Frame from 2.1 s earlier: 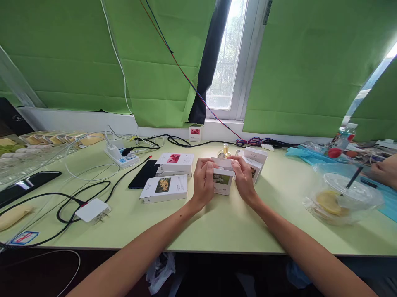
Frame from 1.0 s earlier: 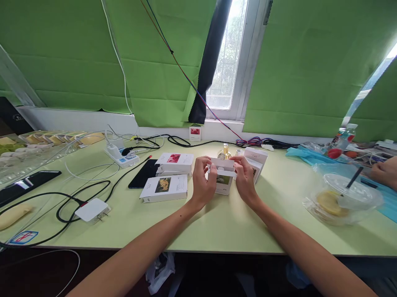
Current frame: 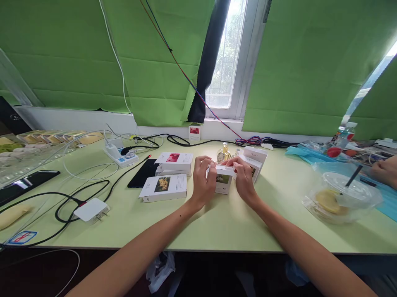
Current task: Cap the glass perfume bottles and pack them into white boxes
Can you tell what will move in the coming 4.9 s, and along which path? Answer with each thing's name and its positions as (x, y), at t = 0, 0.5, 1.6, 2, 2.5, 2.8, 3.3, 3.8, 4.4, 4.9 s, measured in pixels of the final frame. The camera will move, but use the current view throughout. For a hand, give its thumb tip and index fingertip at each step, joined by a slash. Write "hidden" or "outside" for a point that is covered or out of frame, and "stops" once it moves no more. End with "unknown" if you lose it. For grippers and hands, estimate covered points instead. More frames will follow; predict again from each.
left hand: (211, 164)/(217, 168) (212, 165)/(218, 168) (214, 164)/(217, 165) (213, 164)/(217, 167) (213, 163)/(218, 169) (213, 162)/(218, 169) (215, 161)/(218, 168) (215, 160)/(216, 168) (216, 161)/(213, 163) (216, 161)/(215, 160)
right hand: (234, 163)/(228, 168) (230, 161)/(227, 168) (227, 162)/(227, 167) (226, 164)/(227, 166) (226, 165)/(226, 165) (227, 166)/(226, 166) (229, 166)/(228, 167) (231, 164)/(228, 167) (233, 158)/(230, 168) (233, 157)/(226, 164)

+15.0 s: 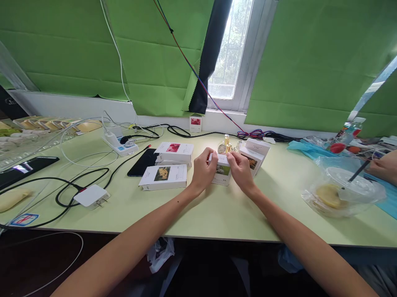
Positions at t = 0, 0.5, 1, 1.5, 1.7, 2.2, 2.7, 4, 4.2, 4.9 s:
right hand: (227, 153)/(230, 164) (227, 154)/(229, 164) (224, 154)/(224, 164) (221, 157)/(221, 159) stops

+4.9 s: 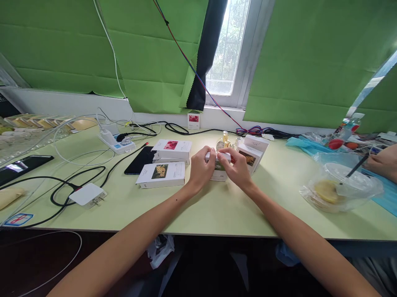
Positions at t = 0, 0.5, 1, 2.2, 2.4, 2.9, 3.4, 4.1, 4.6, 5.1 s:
white box with green picture: (219, 166) (220, 166) (220, 166) (220, 166) (221, 167) (223, 170) (227, 168) (227, 166) (236, 163) (238, 163)
left hand: (214, 149)/(214, 159) (214, 150)/(214, 159) (214, 150)/(214, 159) (217, 152)/(217, 158) (222, 155)/(223, 158) (227, 168)/(232, 154) (226, 177)/(236, 155) (223, 174)/(224, 148) (230, 172)/(228, 147) (229, 169)/(233, 159)
right hand: (219, 154)/(217, 156) (219, 154)/(217, 156) (219, 154)/(217, 156) (223, 152)/(220, 154) (226, 151)/(224, 152) (231, 148)/(228, 149) (235, 145)/(233, 146) (262, 141)/(258, 141) (276, 143)/(270, 139) (271, 144)/(264, 141)

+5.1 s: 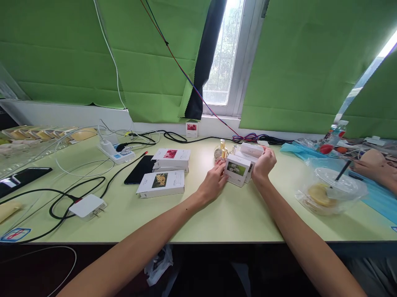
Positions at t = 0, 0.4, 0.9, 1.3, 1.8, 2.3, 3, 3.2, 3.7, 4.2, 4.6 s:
white box with brown picture: (250, 161) (250, 159) (250, 159) (250, 158) (250, 157) (250, 157) (250, 155) (251, 153) (251, 151) (249, 153) (247, 154)
left hand: (227, 176)/(232, 166) (228, 176)/(226, 177) (230, 181)/(232, 178) (229, 180)/(232, 178) (228, 181)/(230, 180) (228, 181)/(230, 181) (227, 181)/(229, 181) (228, 181)/(230, 181) (229, 187)/(233, 180) (231, 191)/(237, 178) (233, 191)/(238, 174)
right hand: (266, 151)/(260, 148) (266, 151)/(260, 149) (265, 151)/(260, 150) (265, 147)/(260, 147) (257, 147)/(253, 147) (257, 146)/(253, 146) (260, 143)/(258, 156) (262, 142)/(261, 157) (265, 140)/(259, 152) (259, 141)/(256, 154) (257, 142)/(253, 151)

